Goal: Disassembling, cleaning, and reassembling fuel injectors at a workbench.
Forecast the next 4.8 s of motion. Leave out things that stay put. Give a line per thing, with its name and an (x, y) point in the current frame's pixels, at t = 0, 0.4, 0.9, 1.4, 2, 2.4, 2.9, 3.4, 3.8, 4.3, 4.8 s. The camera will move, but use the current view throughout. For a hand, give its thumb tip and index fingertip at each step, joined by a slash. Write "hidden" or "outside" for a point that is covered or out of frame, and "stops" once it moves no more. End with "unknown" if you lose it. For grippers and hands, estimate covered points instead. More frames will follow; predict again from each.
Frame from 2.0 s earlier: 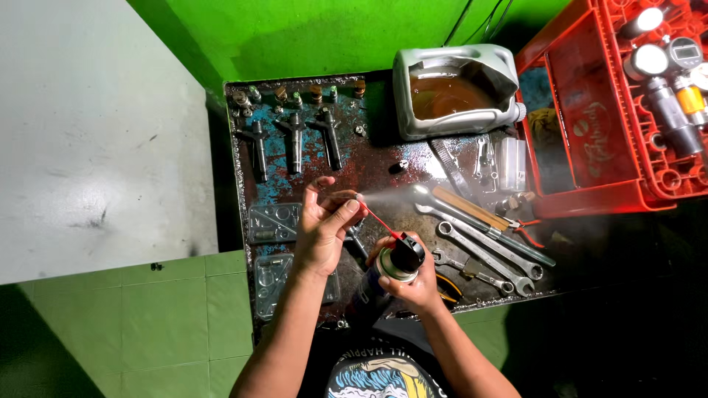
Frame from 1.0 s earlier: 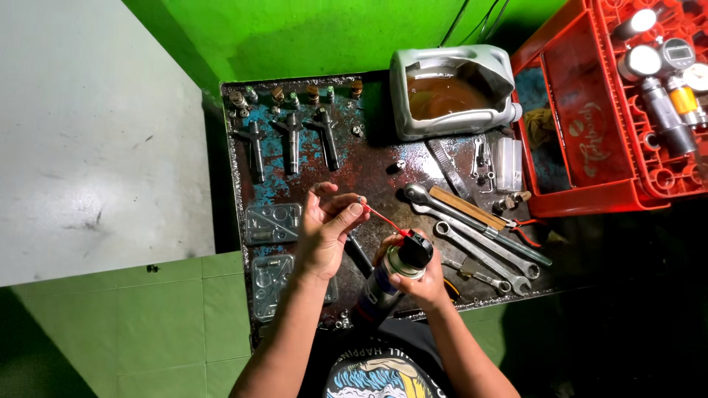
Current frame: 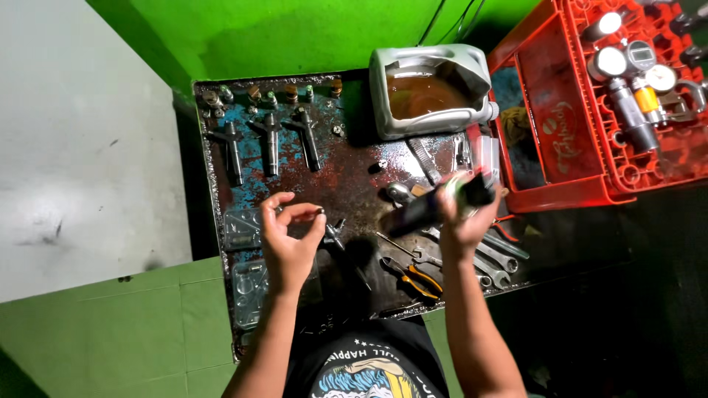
aerosol spray can with red straw: (438, 205) (430, 147) stops
tiny metal valve piece: (321, 210) hidden hidden hidden (514, 207) (514, 184) (524, 157) (538, 144) hidden hidden hidden
dark metal fuel injector body: (345, 252) (345, 252) (345, 252) (367, 241) (576, 153) (602, 82) (590, 67) (594, 66) (598, 62) (600, 59) (590, 90)
left hand: (325, 217)/(292, 196) (344, 224)/(332, 199) (373, 255)/(374, 232) (350, 247)/(322, 238) (496, 212)/(485, 191) (506, 180)/(502, 163) (510, 179)/(503, 157) (511, 180)/(507, 159) (525, 178)/(512, 161) (527, 171)/(512, 161) (513, 190)/(502, 163)
right hand: (433, 193)/(473, 170) (403, 137)/(458, 120) (372, 253)/(374, 242) (434, 248)/(431, 241) (519, 208)/(513, 199) (522, 186)/(515, 178) (528, 170)/(542, 144) (538, 163)/(563, 136) (538, 164)/(546, 140) (555, 163)/(572, 146) (541, 174)/(530, 158)

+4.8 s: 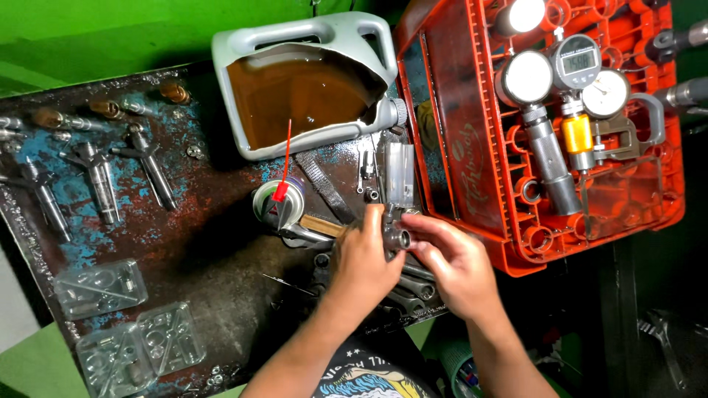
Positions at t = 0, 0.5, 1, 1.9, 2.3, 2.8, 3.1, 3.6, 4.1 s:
dark metal fuel injector body: (395, 235) (316, 249) (333, 249) (354, 264) (361, 268) (378, 249) (385, 245) (384, 242) (385, 251)
left hand: (396, 248)/(385, 209) (359, 241)/(360, 221) (346, 260)/(331, 226) (382, 265)/(358, 230) (386, 268)/(367, 232) (409, 248)/(385, 216) (410, 255)/(396, 215) (404, 250)/(395, 216) (413, 249)/(393, 219)
right hand: (419, 243)/(406, 219) (378, 260)/(362, 240) (374, 260)/(358, 240) (390, 261)/(392, 228) (393, 258)/(393, 233) (411, 263)/(408, 253) (396, 264)/(403, 250) (395, 259)/(396, 246) (409, 276)/(412, 262)

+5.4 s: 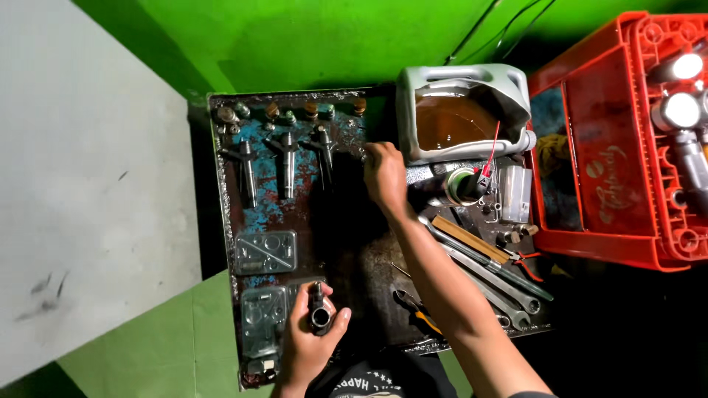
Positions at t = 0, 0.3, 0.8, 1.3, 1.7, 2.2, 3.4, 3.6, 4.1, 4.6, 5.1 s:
dark metal fuel injector body: (319, 314) (328, 287) (328, 288) (335, 298) (332, 303) (335, 299) (349, 335) (347, 336) (366, 322) (366, 320) (362, 313)
small round metal valve plate: hidden hidden (362, 187) (540, 156) (494, 133) (449, 110) (430, 278) (419, 286) (400, 298) (374, 321) (372, 315)
left hand: (347, 312)/(332, 298) (355, 284)/(341, 269) (356, 287)/(341, 272) (364, 297)/(349, 282) (360, 300)/(345, 285) (362, 296)/(348, 282) (378, 341)/(364, 324) (377, 344)/(362, 323) (390, 338)/(372, 302) (391, 339)/(373, 299) (378, 335)/(363, 297)
right hand: (371, 160)/(364, 147) (354, 171)/(363, 156) (372, 185)/(361, 176) (549, 158)/(556, 156) (474, 122)/(473, 124) (463, 109)/(448, 101) (440, 296)/(431, 272) (427, 303)/(424, 281) (402, 311)/(402, 290) (376, 343)/(379, 327) (376, 336)/(377, 322)

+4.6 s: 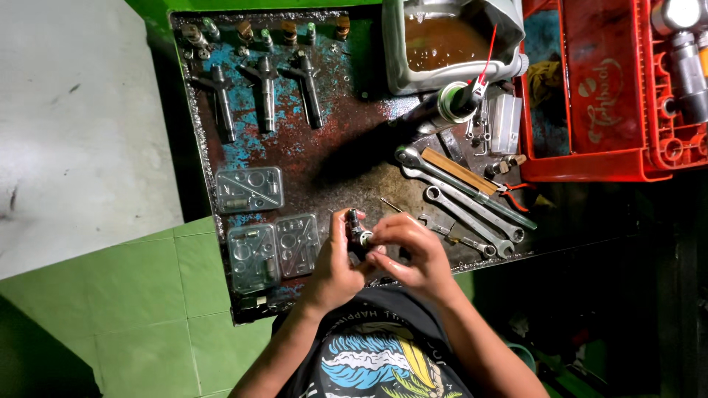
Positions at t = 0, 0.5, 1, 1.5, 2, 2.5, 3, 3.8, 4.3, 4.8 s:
dark metal fuel injector body: (358, 237) (353, 236) (328, 237) (323, 237) (347, 236) (355, 241) (357, 240) (361, 243) (368, 243) (370, 243)
small round metal valve plate: (366, 238) (364, 237) (347, 238) (330, 239) (357, 239) hidden hidden hidden hidden hidden
small dark cylindrical nut: hidden hidden hidden hidden (381, 233) (378, 244) (376, 244) (384, 243) (392, 243) (392, 243)
left hand: (383, 253)/(364, 217) (370, 257)/(354, 222) (339, 236)/(336, 227) (343, 253)/(331, 225) (357, 252)/(347, 220) (366, 253)/(357, 222) (368, 260)/(359, 221) (368, 259)/(364, 227) (373, 255)/(369, 225) (374, 259)/(372, 226)
right hand: (369, 257)/(372, 241) (368, 254)/(369, 239) (435, 222)/(437, 216) (385, 128)/(392, 126) (385, 234)/(374, 215) (378, 255)/(375, 242) (386, 253)/(377, 245) (378, 266)/(380, 222) (387, 264)/(387, 231) (396, 260)/(396, 237)

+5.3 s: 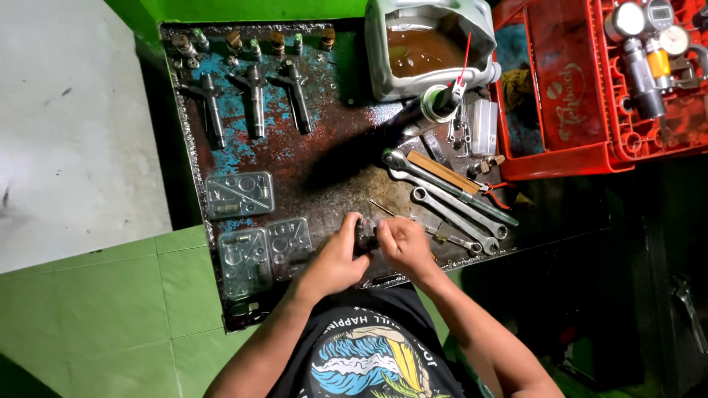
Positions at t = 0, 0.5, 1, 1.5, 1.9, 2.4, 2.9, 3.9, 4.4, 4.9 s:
dark metal fuel injector body: (363, 238) (337, 214) (319, 237) (311, 242) (318, 243) (316, 244) (312, 245) (320, 229) (320, 214) (343, 218)
yellow and black handled pliers: (398, 241) (398, 241) (402, 239) (484, 217) (495, 198) (501, 201) stops
small silver combination wrench: (451, 238) (451, 238) (451, 238) (451, 238) (451, 238) (451, 238) (451, 238) (437, 220) (396, 240) (389, 243)
left hand: (367, 258)/(366, 222) (342, 226)/(317, 203) (317, 225)/(323, 218) (302, 234)/(316, 224) (311, 233)/(325, 223) (318, 235)/(326, 225) (318, 237)/(323, 228) (328, 223)/(330, 211) (338, 227)/(331, 213) (346, 233)/(340, 222)
right hand: (378, 225)/(387, 247) (370, 220)/(368, 250) (399, 261)/(405, 233) (468, 226)/(480, 209) (490, 210)/(504, 191) (465, 229)/(465, 222) (463, 226)/(466, 221) (441, 212)/(433, 218) (408, 231)/(399, 233) (415, 240)/(416, 235)

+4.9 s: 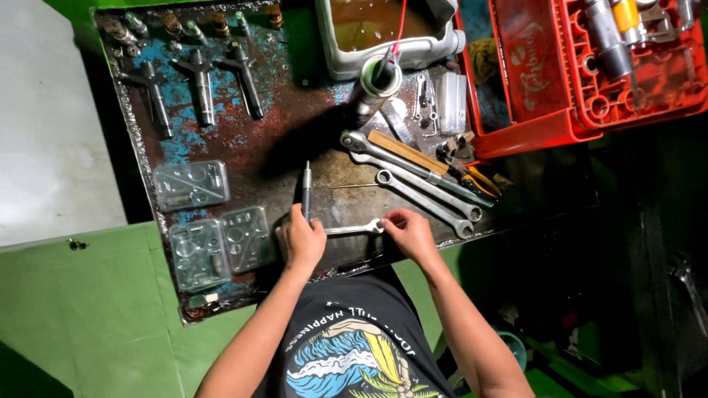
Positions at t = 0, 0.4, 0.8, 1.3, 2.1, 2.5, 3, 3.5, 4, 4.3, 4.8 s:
dark metal fuel injector body: (306, 206) (306, 210) (305, 217) (305, 220) (304, 225) (304, 226) (306, 224) (309, 234) (307, 237) (306, 244) (305, 210)
long silver ratchet torque wrench: (418, 170) (418, 170) (418, 170) (415, 172) (414, 237) (407, 262) (417, 257) (422, 278) (421, 278) (425, 278) (433, 285)
left hand: (310, 220)/(304, 209) (313, 228)/(302, 214) (325, 232)/(302, 219) (324, 235)/(302, 222) (315, 306)/(312, 230) (314, 286)/(315, 231) (323, 282)/(318, 232) (318, 278)/(318, 244) (314, 284)/(317, 246) (319, 203)/(298, 195) (310, 199)/(301, 210)
right hand: (382, 225)/(384, 220) (434, 203)/(437, 189) (435, 193)/(438, 179) (350, 152)/(359, 132) (349, 283)/(338, 269) (336, 288)/(330, 270) (329, 283)/(334, 269) (332, 296)/(335, 282) (451, 293)/(462, 260) (464, 284)/(485, 273) (483, 294)/(488, 285)

